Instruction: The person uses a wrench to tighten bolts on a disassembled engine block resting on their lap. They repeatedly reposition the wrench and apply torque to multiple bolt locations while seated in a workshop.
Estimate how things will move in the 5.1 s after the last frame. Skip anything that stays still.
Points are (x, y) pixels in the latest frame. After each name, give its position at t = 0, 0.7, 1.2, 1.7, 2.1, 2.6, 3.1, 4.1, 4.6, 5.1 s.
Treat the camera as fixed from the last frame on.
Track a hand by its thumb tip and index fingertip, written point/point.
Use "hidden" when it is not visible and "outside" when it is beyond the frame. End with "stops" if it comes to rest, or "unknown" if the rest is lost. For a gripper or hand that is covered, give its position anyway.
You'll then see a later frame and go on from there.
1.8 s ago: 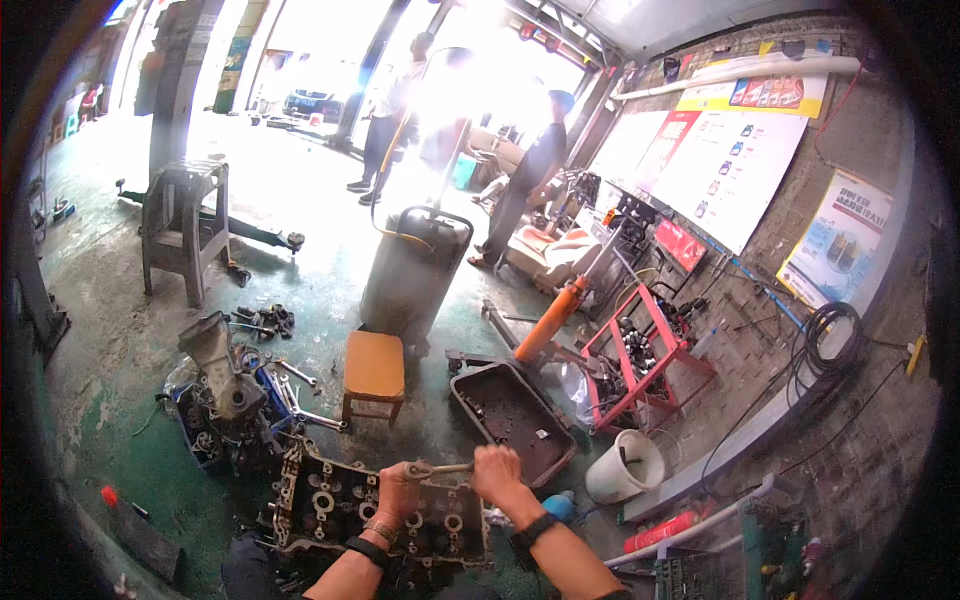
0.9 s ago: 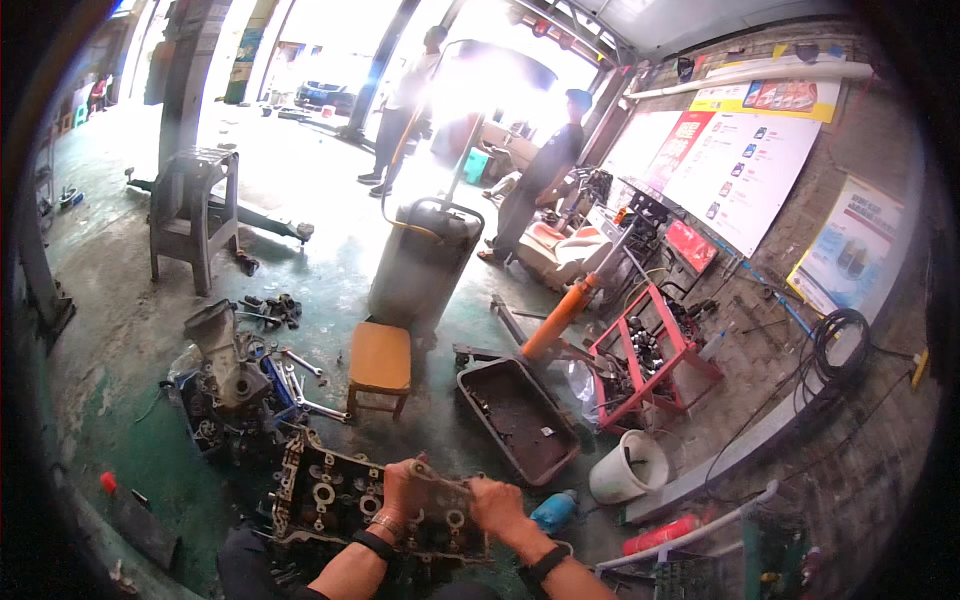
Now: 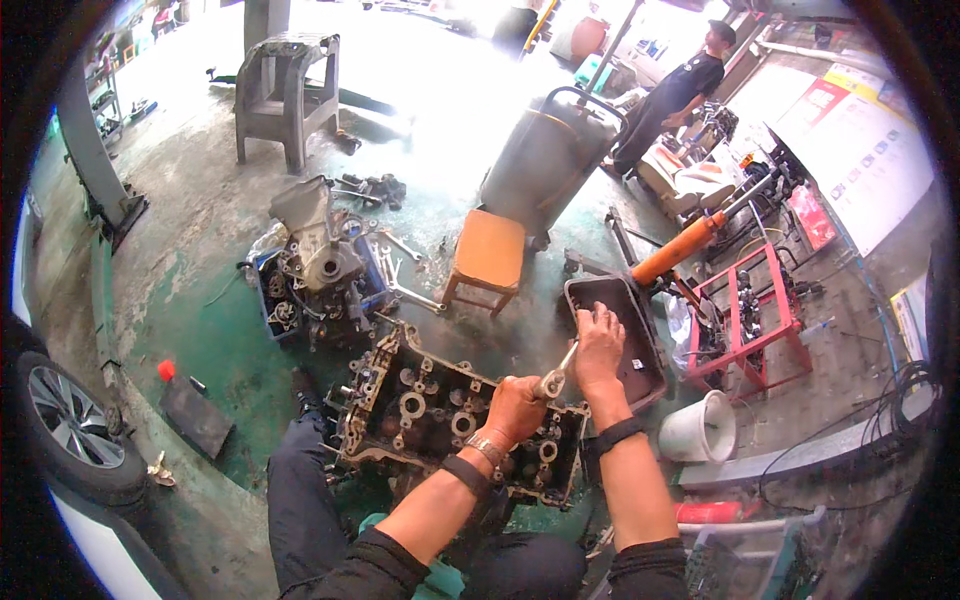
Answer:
ratchet wrench with socket extension: (567, 361) (544, 430) (572, 386) (565, 410) (550, 418) (566, 386) (548, 425) (531, 434) (570, 379) (538, 427)
left hand: (545, 388)/(540, 394) (538, 391)/(534, 391) (536, 401)/(548, 390) (530, 387)/(533, 384) (529, 389)/(528, 391) (530, 393)/(536, 384) (527, 389)/(527, 393) (526, 389)/(518, 390) (530, 388)/(522, 394) (519, 386)/(509, 383)
right hand: (584, 326)/(584, 319) (536, 487)/(558, 469) (596, 377)/(599, 368) (576, 444)/(597, 427) (555, 461)/(573, 442) (585, 387)/(599, 372) (553, 465)/(567, 448) (513, 493)/(540, 471) (592, 376)/(600, 360) (523, 492)/(552, 469)

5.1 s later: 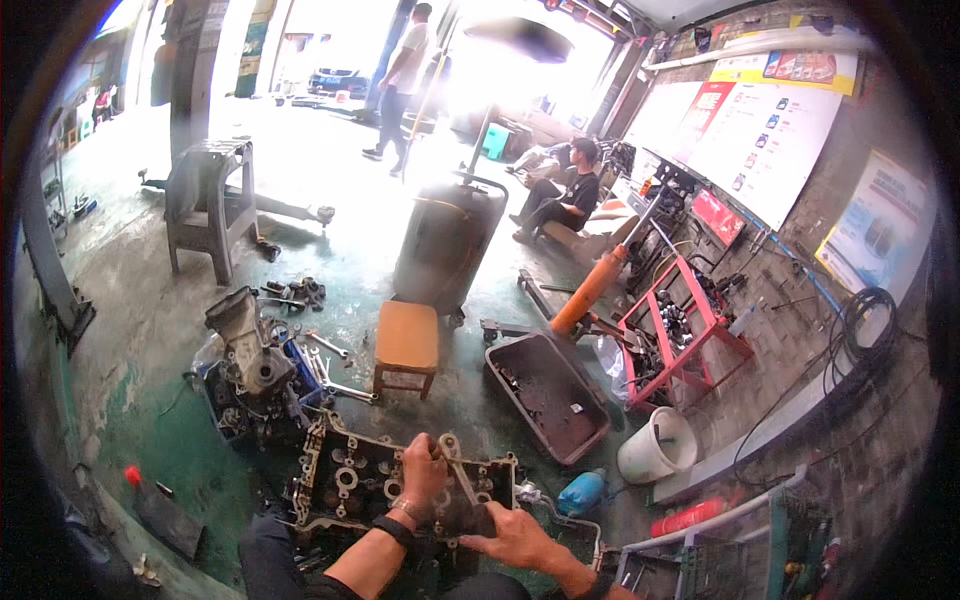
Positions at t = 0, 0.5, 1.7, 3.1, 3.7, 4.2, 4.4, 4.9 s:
ratchet wrench with socket extension: (465, 481) (482, 469) (474, 481) (474, 475) (500, 447) (469, 492) (489, 471) (494, 447)
left hand: (442, 450)/(432, 450) (450, 446)/(455, 447) (456, 449)/(453, 452) (462, 446)/(455, 445) (459, 445)/(459, 449) stops
right hand: (462, 539)/(488, 516) (497, 496)/(509, 480) (476, 533)/(482, 489) (467, 530)/(477, 492) (516, 461)/(537, 426) (477, 546)/(482, 512) (513, 505)/(513, 474) (514, 452)/(519, 428)

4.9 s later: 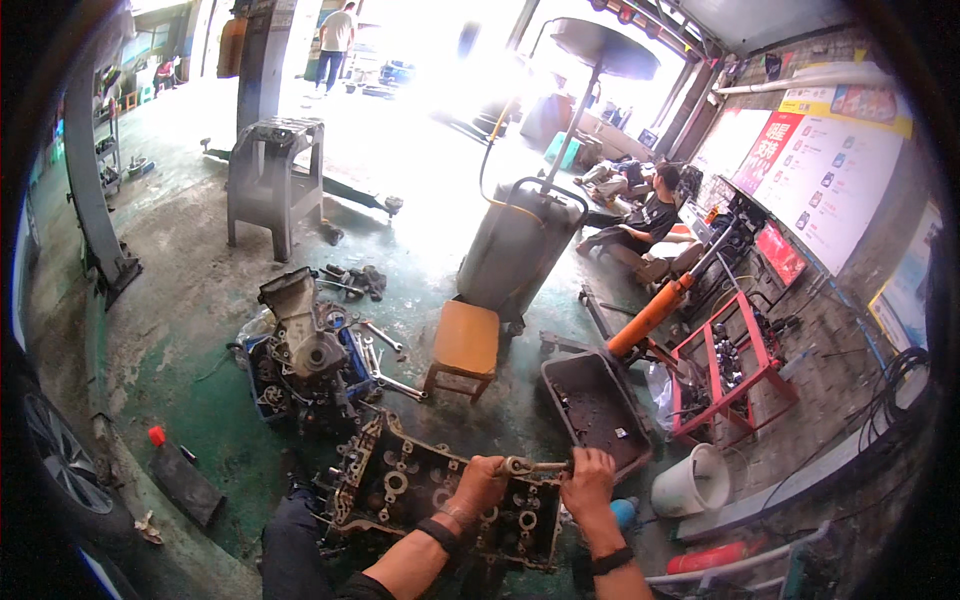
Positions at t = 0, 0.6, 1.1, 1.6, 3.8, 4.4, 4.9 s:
ratchet wrench with socket extension: (547, 466) (539, 482) (543, 463) (531, 482) (522, 493) stops
left hand: (511, 466)/(507, 469) (507, 467)/(504, 469) (501, 474)/(487, 460) (473, 488)/(473, 479) (467, 485)/(462, 484) stops
right hand: (566, 474)/(576, 451) (547, 501)/(558, 498) (564, 468)/(561, 461) (537, 507)/(551, 494) (526, 510)/(532, 495) stops

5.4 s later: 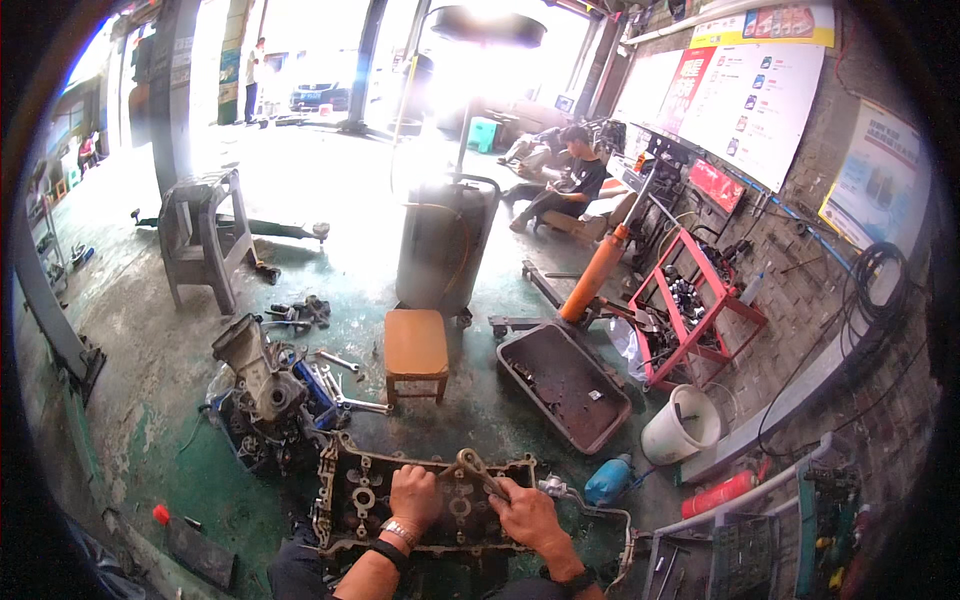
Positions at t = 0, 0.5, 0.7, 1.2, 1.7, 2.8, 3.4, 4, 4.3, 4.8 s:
ratchet wrench with socket extension: (490, 481) (483, 484) (480, 488) (496, 485) (503, 443) (479, 493) (512, 453) (492, 488) (518, 462) (519, 450)
left hand: (436, 485)/(430, 487) (440, 484)/(432, 481) (439, 484)/(432, 485) (437, 489)/(435, 482) (436, 487)/(436, 485) (466, 452)/(457, 461) (478, 456)/(478, 460) (479, 450)/(471, 456) (483, 458)/(483, 451) (482, 461)/(481, 457)
right hand: (491, 498)/(495, 484) (483, 511)/(491, 481) (484, 534)/(490, 496) (512, 519)/(508, 493) (522, 443)/(509, 428) (482, 535)/(491, 503) (534, 452)/(535, 427) (510, 543)/(514, 515) (539, 479)/(539, 453) (539, 454)/(540, 435)

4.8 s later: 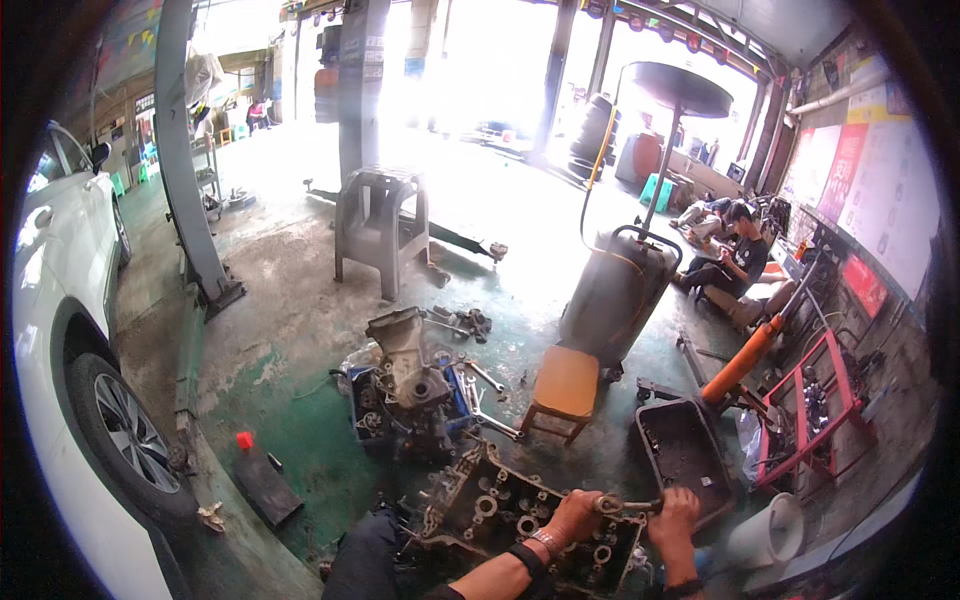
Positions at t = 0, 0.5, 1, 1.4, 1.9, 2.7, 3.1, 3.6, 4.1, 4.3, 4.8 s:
ratchet wrench with socket extension: (638, 507) (613, 535) (625, 486) (620, 518) (617, 525) (614, 525) (593, 537) (630, 506) (632, 517) (610, 540) (642, 514)
left hand: (602, 507)/(602, 503) (600, 508)/(606, 496) (596, 514)/(603, 503) (597, 503)/(601, 495) (594, 507)/(603, 500) (587, 500)/(582, 497) (596, 497)/(585, 502) (605, 502)/(604, 503) (605, 498)/(600, 502) (604, 503)/(598, 500) (611, 512)/(606, 513)
right hand: (652, 516)/(660, 499) (606, 575)/(621, 554) (646, 460)/(647, 449) (631, 546)/(649, 535) (627, 548)/(635, 538) (617, 556)/(637, 541) (576, 574)/(598, 562) (648, 507)/(652, 498) (639, 538)/(659, 527) (591, 592)/(613, 574) (657, 519)/(663, 496)

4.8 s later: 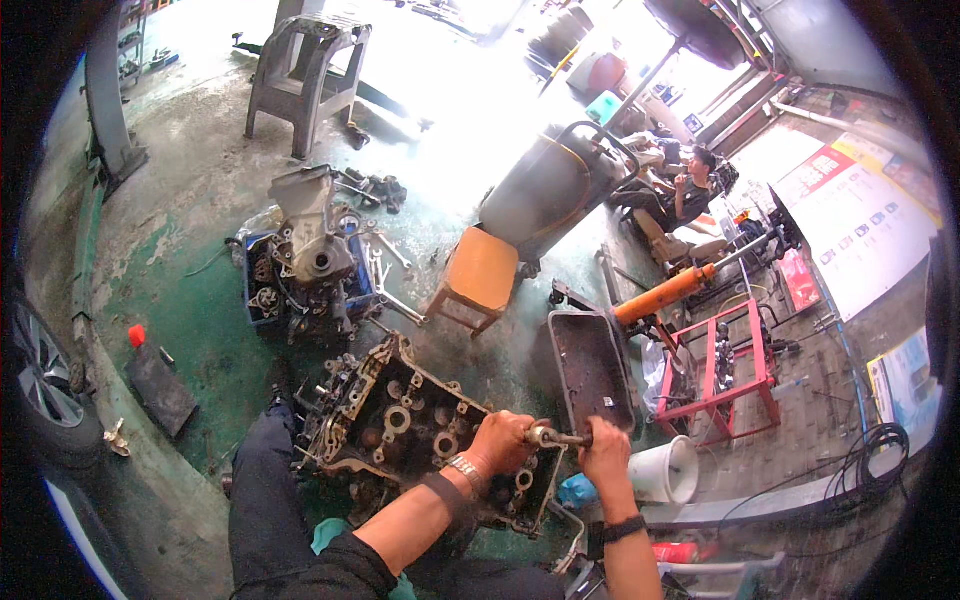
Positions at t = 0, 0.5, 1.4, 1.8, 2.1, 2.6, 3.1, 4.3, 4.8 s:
ratchet wrench with socket extension: (567, 439) (559, 446) (563, 442) (565, 434) (527, 468) (563, 436) (555, 447) (565, 442) (545, 443)
left hand: (536, 434)/(529, 434) (525, 423)/(524, 415) (537, 438)/(528, 436) (537, 435)/(532, 429) (529, 428)/(516, 424) (527, 433)/(527, 430) (531, 422)/(518, 424) (534, 430)/(528, 428) (473, 420)/(475, 408)
right hand: (581, 446)/(590, 422) (567, 473)/(584, 461) (571, 451)/(581, 435) (572, 442)/(584, 431) (517, 527)/(536, 507) (575, 441)/(586, 416) (565, 473)/(583, 461) (563, 451)/(576, 432) (543, 461)/(556, 460)

